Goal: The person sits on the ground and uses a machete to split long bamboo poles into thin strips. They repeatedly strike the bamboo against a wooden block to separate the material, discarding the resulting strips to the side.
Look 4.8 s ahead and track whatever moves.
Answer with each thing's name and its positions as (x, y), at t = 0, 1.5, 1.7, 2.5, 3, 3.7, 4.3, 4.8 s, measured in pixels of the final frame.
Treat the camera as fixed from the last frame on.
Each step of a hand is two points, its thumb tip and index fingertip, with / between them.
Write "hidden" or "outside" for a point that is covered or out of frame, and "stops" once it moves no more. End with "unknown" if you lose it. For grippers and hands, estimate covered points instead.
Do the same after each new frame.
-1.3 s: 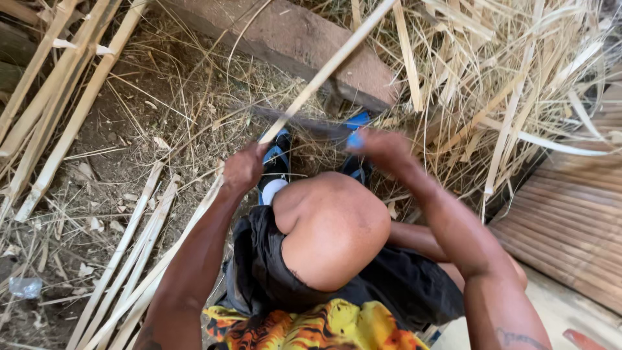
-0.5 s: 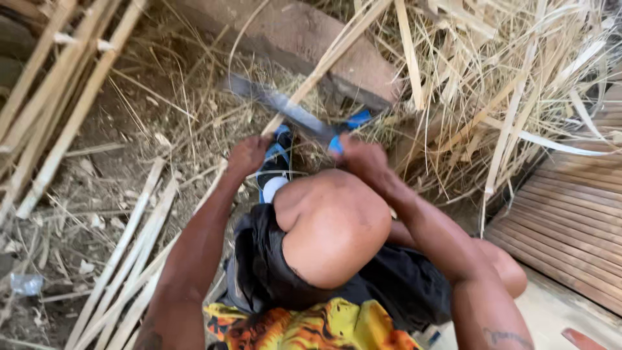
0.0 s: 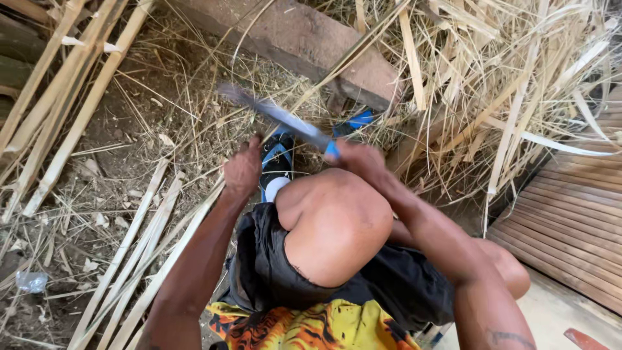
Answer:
machete with blue handle: (287, 120) (388, 48) (314, 96) (410, 50) (438, 52) (405, 52) (347, 80) (295, 133)
long pale bamboo strip: (270, 133) (274, 147) (278, 147) (263, 140) (254, 142) (256, 151) (258, 146) (270, 143)
left hand: (255, 152)/(253, 144) (258, 167)/(263, 166) (258, 155)/(258, 175) (241, 157)/(240, 176) (243, 154)/(243, 157) (250, 162)/(246, 155) (252, 158)/(250, 152) (265, 157)/(255, 158)
right hand: (342, 147)/(350, 142) (393, 104)/(404, 112) (363, 131)/(374, 129) (409, 114)/(422, 119) (427, 100)/(424, 109) (406, 98)/(410, 108) (398, 110)/(413, 113) (356, 149)/(355, 156)

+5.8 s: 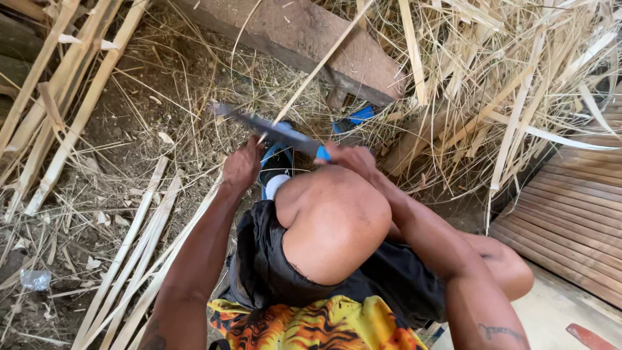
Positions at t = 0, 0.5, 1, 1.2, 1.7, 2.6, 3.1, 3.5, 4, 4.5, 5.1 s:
machete with blue handle: (279, 131) (296, 97) (406, 37) (374, 39) (335, 40) (252, 90) (243, 82) (238, 75) (282, 93) (337, 85) (417, 76)
long pale bamboo strip: (264, 136) (260, 139) (247, 146) (225, 161) (179, 196) (133, 292) (136, 283) stops
bunch of bamboo shavings: hidden hidden hidden hidden hidden (65, 107) (65, 107) (162, 78) (240, 126) (167, 54) (335, 30)
left hand: (258, 150)/(253, 146) (254, 151)/(250, 155) (240, 164)/(230, 152) (273, 128)/(264, 110) (241, 141)/(232, 129) (172, 234)/(166, 231) (108, 146)/(58, 160) (202, 117)/(163, 99) (242, 169)/(224, 137) (198, 92)/(207, 96) (320, 49)/(317, 46)
right hand: (328, 152)/(342, 142) (339, 137)/(353, 135) (411, 74)/(420, 89) (383, 94)/(398, 93) (347, 104)/(361, 97) (292, 133)/(303, 129) (280, 129)/(293, 123) (267, 124)/(283, 122) (297, 147)/(309, 145) (331, 150)/(336, 150) (380, 143)/(382, 131)

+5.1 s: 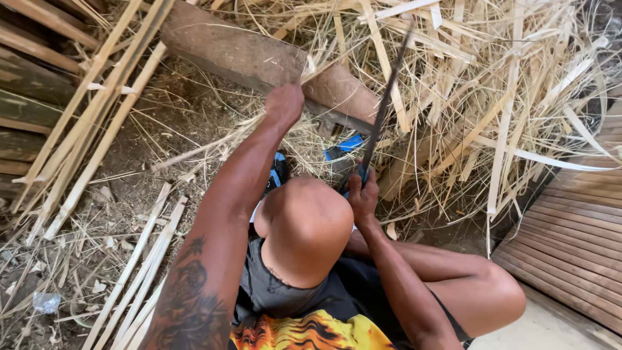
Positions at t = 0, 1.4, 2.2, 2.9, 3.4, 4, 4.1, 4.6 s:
machete with blue handle: (383, 109) (275, 103) (133, 54) (174, 32) (261, 51) (229, 104) (221, 112) (234, 132)
long bamboo slat with green skin: (105, 87) (105, 87) (105, 87) (106, 67) (188, 129) (197, 164) (184, 180) (198, 188)
left hand: (295, 89)/(294, 86) (224, 132)/(227, 121) (73, 118)/(48, 100) (75, 113)/(59, 100) (147, 157)/(143, 164) (163, 210)/(160, 209) (154, 226)/(150, 224) (168, 230)/(161, 229)
right hand: (354, 173)/(357, 161) (287, 149)/(297, 138) (175, 109)/(189, 105) (201, 88)/(217, 83) (266, 116)/(274, 123) (261, 152)/(272, 151) (259, 158)/(269, 155) (272, 189)/(278, 182)

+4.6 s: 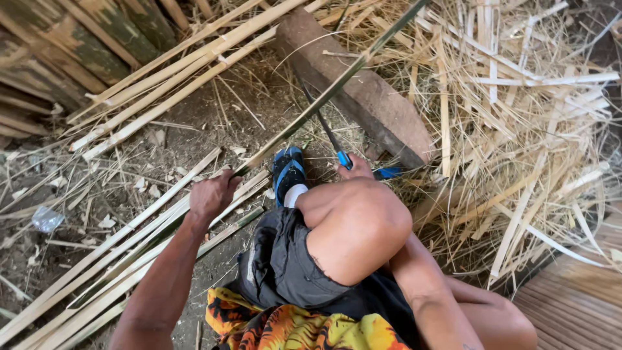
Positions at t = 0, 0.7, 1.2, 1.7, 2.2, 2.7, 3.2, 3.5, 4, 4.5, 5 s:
machete with blue handle: (323, 122) (308, 133) (383, 107) (431, 115) (405, 133) (376, 120) (381, 117) (374, 112) (314, 149) (323, 138) (365, 117)
long bamboo slat with green skin: (253, 161) (211, 159) (282, 129) (313, 143) (307, 155) (310, 163) (299, 168) (297, 167) (297, 161) (296, 155) (284, 155)
left hand: (240, 178)/(230, 177) (188, 188)/(179, 191) (286, 148)/(273, 130) (314, 149)/(305, 154) (327, 126)/(316, 127) (315, 165)/(314, 174) (299, 166)/(296, 180) (302, 163)/(296, 169) (302, 169)/(292, 165) (307, 157)/(293, 156) (296, 162)/(285, 166)
right hand: (333, 181)/(339, 177) (336, 201)/(340, 198) (380, 129)/(381, 135) (408, 156)/(408, 163) (401, 165)/(410, 166) (387, 164)/(396, 166) (396, 157)/(406, 159) (379, 157)/(392, 156) (367, 166)/(375, 156) (375, 162)/(385, 160) (382, 160)/(393, 164)

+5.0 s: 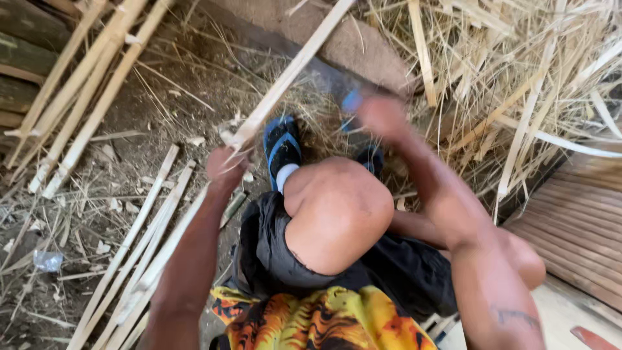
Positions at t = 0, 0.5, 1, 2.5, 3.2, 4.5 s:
machete with blue handle: (313, 70) (325, 68) (343, 56) (345, 63) (368, 61) (357, 65)
long bamboo slat with green skin: (248, 131) (260, 129) (251, 142) (264, 130) (254, 148) (274, 134)
left hand: (254, 146)/(245, 151) (265, 141)/(250, 137) (247, 164)/(230, 162) (266, 144)/(250, 139) (254, 165)/(238, 163) (277, 144)/(263, 132)
right hand: (346, 117)/(361, 117) (346, 114)/(360, 104) (372, 98)/(388, 98) (363, 110)/(375, 113) (391, 100)/(407, 97) (375, 111)/(393, 114)

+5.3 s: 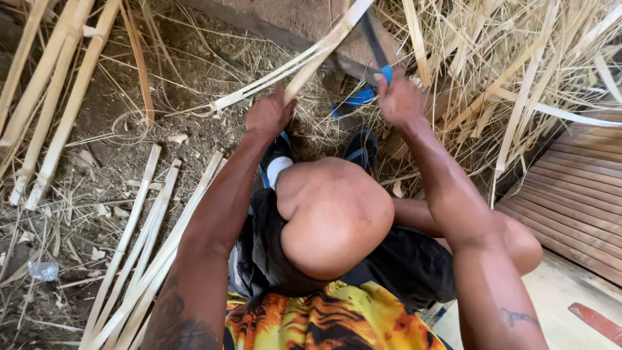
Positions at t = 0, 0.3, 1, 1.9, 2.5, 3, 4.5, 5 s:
machete with blue handle: (372, 39) (371, 34) (374, 25) (325, 50) (365, 27) (393, 23) (278, 87) (314, 79)
long bamboo slat with green skin: (290, 92) (247, 153) (233, 151) (222, 178) (244, 144) (205, 183) (212, 163) (215, 162)
thin ragged bamboo peeling: hidden hidden hidden hidden (221, 159) (219, 144) (236, 20) outside
left hand: (292, 103)/(278, 88) (241, 170)/(228, 153) (260, 126)/(261, 130) (248, 147)/(248, 147) (249, 151)/(241, 146) (226, 167)/(218, 165) (203, 32)/(198, 5) (285, 96)/(280, 77)
right hand: (376, 82)/(387, 85) (388, 71)/(407, 74) (377, 79)/(392, 75) (350, 110)/(361, 100) (382, 74)/(398, 75) (403, 73)/(409, 80) (310, 139)/(316, 141) (333, 138)/(340, 141)

